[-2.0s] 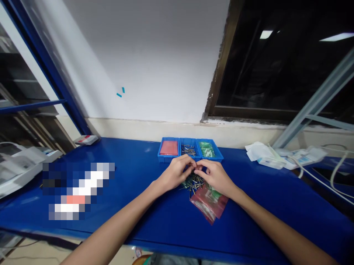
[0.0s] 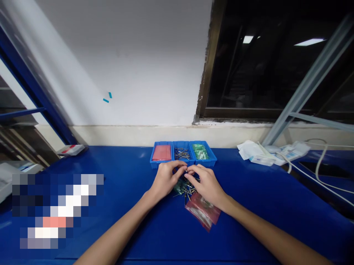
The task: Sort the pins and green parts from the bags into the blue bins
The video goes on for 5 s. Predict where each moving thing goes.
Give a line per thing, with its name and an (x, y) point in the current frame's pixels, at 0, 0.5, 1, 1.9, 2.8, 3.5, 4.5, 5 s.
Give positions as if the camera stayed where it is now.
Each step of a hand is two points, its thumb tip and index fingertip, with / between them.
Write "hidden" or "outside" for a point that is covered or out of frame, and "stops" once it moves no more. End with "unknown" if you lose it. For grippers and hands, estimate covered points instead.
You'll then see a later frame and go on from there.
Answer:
metal pin: (186, 170) (188, 167) (188, 160) hidden hidden hidden hidden hidden
metal pin: hidden hidden hidden hidden hidden (185, 177) (187, 172) (189, 171)
left hand: (185, 167)/(188, 167) (185, 169)/(187, 168) (186, 164)/(185, 157) (185, 177)/(187, 177) (180, 175)/(183, 178) (177, 178)/(180, 178) (186, 175)/(187, 173) (187, 170)/(188, 170)
right hand: (187, 174)/(185, 174) (192, 167)/(189, 172) (190, 161)/(188, 163) (193, 172)/(190, 175) (192, 174)/(188, 174) (189, 176)/(185, 179) (190, 171)/(189, 177) (189, 172)/(186, 172)

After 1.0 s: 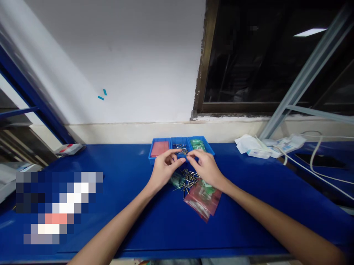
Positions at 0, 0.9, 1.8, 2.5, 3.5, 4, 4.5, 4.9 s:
metal pin: hidden hidden hidden (184, 171) (185, 167) stops
left hand: (184, 159)/(183, 152) (184, 172)/(186, 172) (179, 170)/(182, 173) (176, 173)/(178, 172) (184, 170)/(186, 168) (185, 165)/(187, 165) (191, 167)/(188, 166) (185, 167)/(190, 160)
right hand: (188, 156)/(186, 158) (192, 166)/(189, 169) (191, 168)/(187, 168) (187, 171)/(184, 174) (188, 166)/(188, 171) (188, 167)/(185, 167) (187, 166)/(187, 172) (190, 167)/(190, 174)

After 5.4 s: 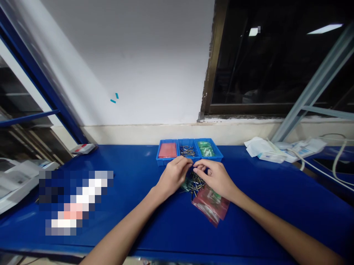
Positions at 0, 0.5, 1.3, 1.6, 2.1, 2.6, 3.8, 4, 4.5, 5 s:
metal pin: (193, 166) (194, 153) hidden hidden hidden hidden hidden hidden hidden hidden
left hand: (191, 165)/(195, 166) (185, 155)/(185, 150) (191, 173)/(196, 172) (190, 174)/(193, 175) (186, 172)/(189, 170) (187, 169)/(189, 170) (193, 164)/(196, 164) (194, 167)/(197, 165) (193, 169)/(194, 168) (192, 167)/(192, 166)
right hand: (196, 168)/(194, 169) (196, 153)/(194, 156) (200, 169)/(198, 171) (199, 171)/(197, 173) (199, 170)/(197, 173) (199, 168)/(195, 168) (194, 167)/(193, 171) (197, 164)/(196, 170) (196, 167)/(194, 163) (196, 166)/(196, 171)

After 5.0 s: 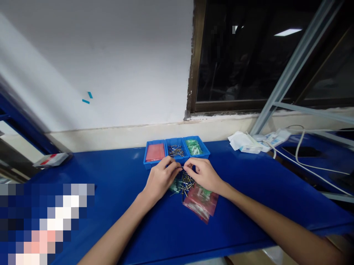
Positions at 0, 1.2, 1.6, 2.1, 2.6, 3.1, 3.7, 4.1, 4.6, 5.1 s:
metal pin: hidden hidden hidden (189, 173) (186, 172) (184, 169) (186, 166) (184, 170) stops
left hand: (180, 168)/(181, 167) (179, 171)/(183, 168) (187, 180)/(189, 178) (177, 173)/(181, 173) (175, 169)/(177, 172) (181, 169)/(181, 170) (181, 170)/(187, 165) (181, 173)/(183, 171) (183, 170)/(184, 169) (181, 170)/(187, 165)
right hand: (185, 166)/(185, 171) (191, 166)/(190, 168) (194, 171)/(195, 171) (192, 173)/(194, 176) (188, 169)/(191, 171) (186, 169)/(185, 172) (188, 167)/(191, 175) (187, 173)/(188, 176) (187, 170)/(186, 174) (185, 171)/(184, 170)

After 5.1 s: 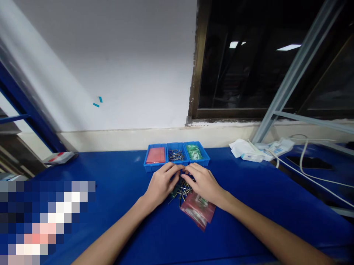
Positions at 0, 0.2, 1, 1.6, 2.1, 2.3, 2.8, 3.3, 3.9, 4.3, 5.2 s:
metal pin: (182, 172) (182, 172) (182, 170) (182, 155) hidden hidden hidden hidden hidden hidden hidden
left hand: (180, 174)/(186, 169) (181, 173)/(185, 170) (182, 170)/(181, 172) (172, 161)/(173, 162) (178, 178)/(184, 177) (178, 180)/(183, 180) (174, 177)/(177, 178) (176, 173)/(177, 174) (178, 172)/(181, 171) (182, 171)/(179, 171) (179, 169)/(184, 166)
right hand: (183, 175)/(183, 174) (183, 174)/(183, 177) (184, 171)/(183, 173) (184, 155)/(181, 154) (191, 177)/(191, 180) (191, 176)/(189, 179) (187, 175)/(185, 177) (183, 173)/(181, 178) (182, 172)/(182, 177) (182, 171)/(179, 172) (179, 173)/(177, 173)

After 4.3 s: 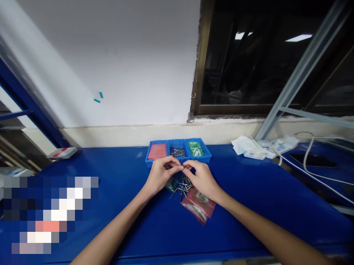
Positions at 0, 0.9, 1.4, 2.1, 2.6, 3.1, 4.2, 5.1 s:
metal pin: (183, 167) (182, 166) (181, 149) hidden hidden hidden hidden hidden
metal pin: hidden hidden hidden hidden hidden (191, 175) (187, 165) (185, 167)
left hand: (183, 167)/(181, 167) (180, 165)/(185, 163) (171, 157)/(170, 146) (180, 177)/(186, 174) (180, 177)/(187, 174) (182, 171)/(187, 169) (181, 174)/(185, 170) (182, 168)/(185, 166)
right hand: (183, 168)/(180, 169) (180, 169)/(179, 169) (182, 149)/(181, 152) (195, 175)/(195, 173) (194, 175)/(193, 175) (195, 175)/(193, 174) (190, 171)/(185, 165) (187, 167)/(187, 171)

